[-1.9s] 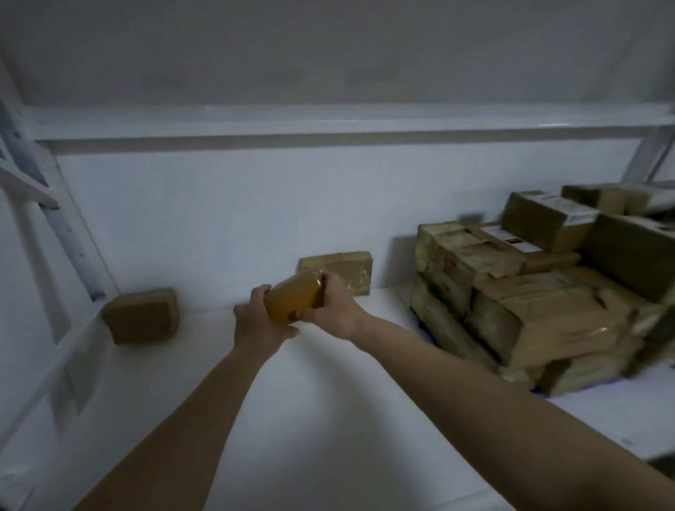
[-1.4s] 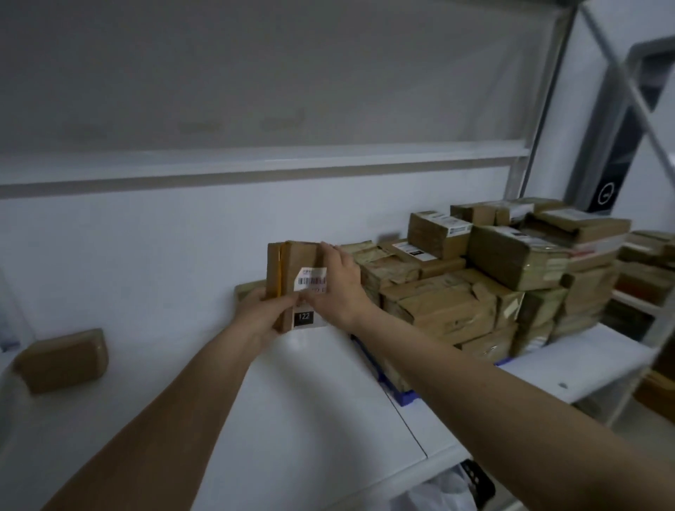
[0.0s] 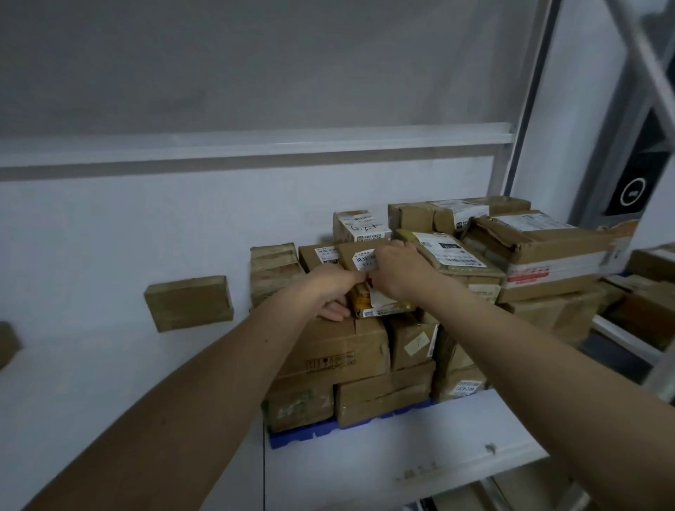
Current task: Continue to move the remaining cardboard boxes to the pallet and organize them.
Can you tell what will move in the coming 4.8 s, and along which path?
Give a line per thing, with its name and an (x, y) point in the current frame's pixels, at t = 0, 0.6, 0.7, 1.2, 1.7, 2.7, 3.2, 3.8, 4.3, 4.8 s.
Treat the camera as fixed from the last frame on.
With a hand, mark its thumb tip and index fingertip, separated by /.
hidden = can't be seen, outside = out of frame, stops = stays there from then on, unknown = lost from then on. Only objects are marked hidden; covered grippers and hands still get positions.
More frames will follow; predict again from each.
cardboard box with orange tape and 122 label: (369, 279) (389, 270) stops
flat taped cardboard box with yellow label: (190, 302) (190, 302) (190, 302) (190, 302) (190, 302) (183, 299) (166, 318) (118, 289) (189, 269) (283, 247)
left hand: (366, 270)/(352, 287) (265, 292)/(250, 289) (225, 308)/(214, 301) outside outside (128, 328)/(113, 309) (124, 344)/(107, 317) (103, 295)/(121, 297) (178, 257)/(187, 256) (298, 275)/(262, 229)
right hand: (376, 271)/(380, 261) (281, 280)/(284, 264) (237, 301)/(244, 282) (18, 404)/(39, 367) outside/(2, 409) (197, 307)/(197, 282) (181, 325)/(184, 304) (59, 328)/(94, 298) (175, 312)/(214, 260) (291, 276)/(299, 245)

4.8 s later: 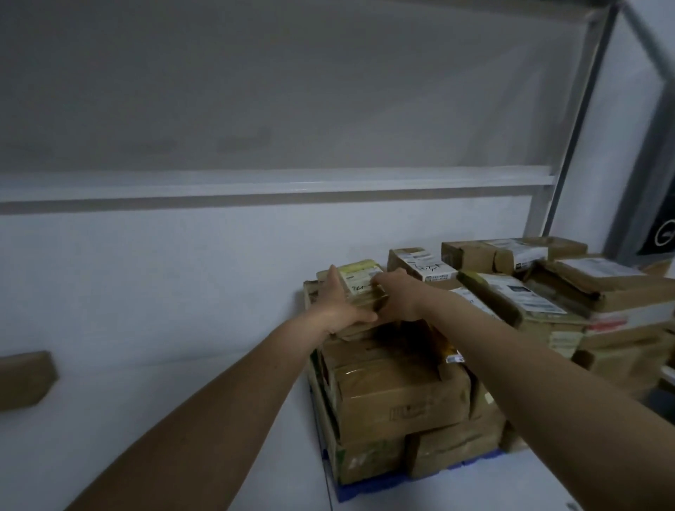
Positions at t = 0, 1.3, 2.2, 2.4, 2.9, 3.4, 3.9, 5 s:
small cardboard box with white label: (25, 380) (25, 380) (25, 380) (25, 380) (10, 383) outside (5, 428) (338, 345)
left hand: (379, 317)/(333, 268) (328, 326)/(304, 293) outside outside outside outside outside (341, 431)/(309, 339)
right hand: (369, 318)/(370, 284) (320, 313)/(314, 280) outside outside outside/(0, 369) outside outside (359, 423)/(354, 328)

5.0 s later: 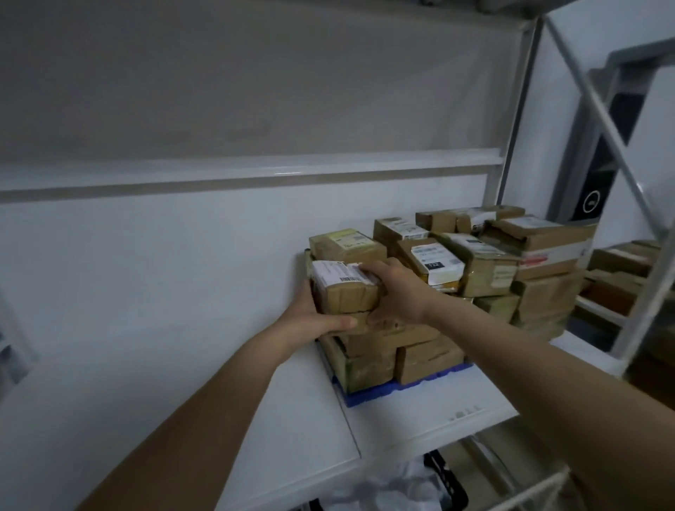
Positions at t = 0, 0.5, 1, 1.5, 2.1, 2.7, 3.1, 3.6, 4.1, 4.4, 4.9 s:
small cardboard box with white label: (344, 286) (370, 278) (369, 282) (369, 282) (367, 283) (370, 282) (373, 281) (374, 286) (376, 289) (378, 285) (366, 277)
left hand: (357, 321)/(327, 274) (401, 291)/(375, 264) (374, 250)/(355, 251) (353, 236)/(341, 251) (330, 246)/(363, 256) (329, 268)/(344, 277) (341, 277)/(366, 289) (323, 283)/(352, 294) (328, 280)/(363, 284) (331, 289)/(347, 304) (422, 360)/(424, 345)
right hand: (368, 320)/(359, 263) (407, 282)/(393, 261) (403, 271)/(380, 257) (390, 248)/(392, 240) (374, 247)/(372, 252) (387, 249)/(385, 246) (385, 258)/(382, 251) (338, 250)/(341, 250) (336, 254)/(341, 253) (348, 253)/(344, 243) (437, 336)/(412, 322)

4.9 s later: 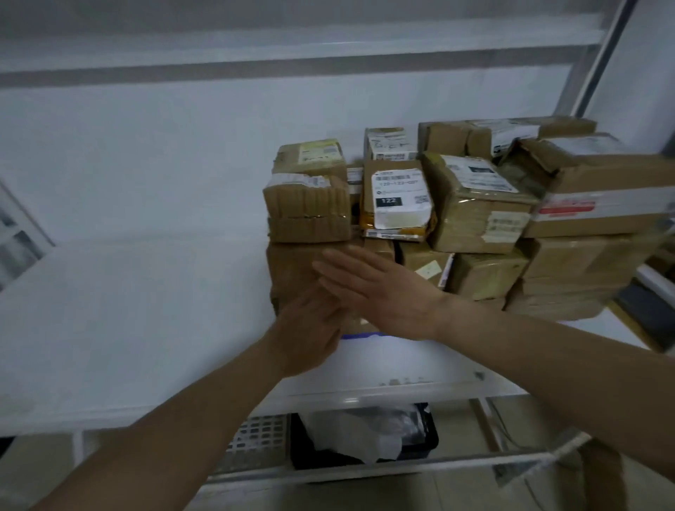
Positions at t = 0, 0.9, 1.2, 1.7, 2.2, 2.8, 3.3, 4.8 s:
left hand: (340, 319)/(349, 302) (404, 323)/(434, 304) (416, 319)/(438, 288) (524, 296)/(536, 295) (529, 265)/(571, 237) (635, 151)/(566, 154) (625, 140)/(562, 131) (571, 118)/(511, 107)
right hand: (357, 296)/(325, 273) (458, 313)/(426, 297) (483, 300)/(447, 284) (585, 289)/(580, 293) (595, 253)/(566, 273) (651, 205)/(609, 228) (615, 189)/(600, 208) unknown

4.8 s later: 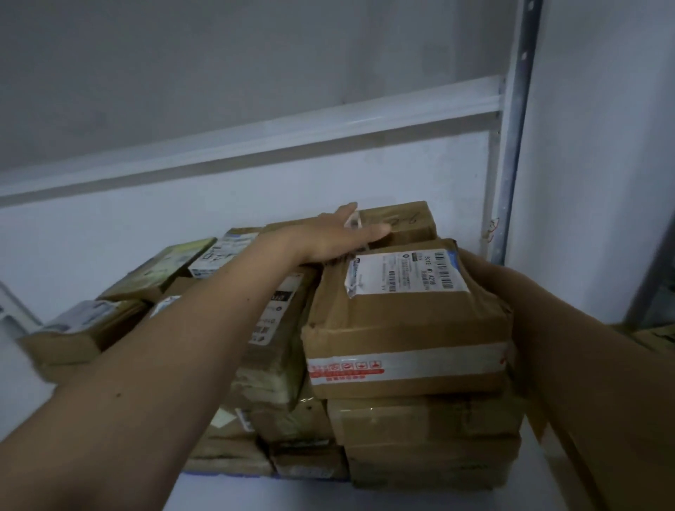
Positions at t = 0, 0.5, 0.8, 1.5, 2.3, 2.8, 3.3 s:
small cardboard box with white label: (79, 337) (79, 337) (79, 337) (79, 337) (79, 337) (116, 337) (127, 335)
left hand: (392, 231)/(359, 206) (280, 248)/(262, 231) (259, 286)/(240, 264) (180, 265)/(158, 236) (25, 286)/(77, 301) (87, 279)/(130, 295) (115, 268)/(142, 277)

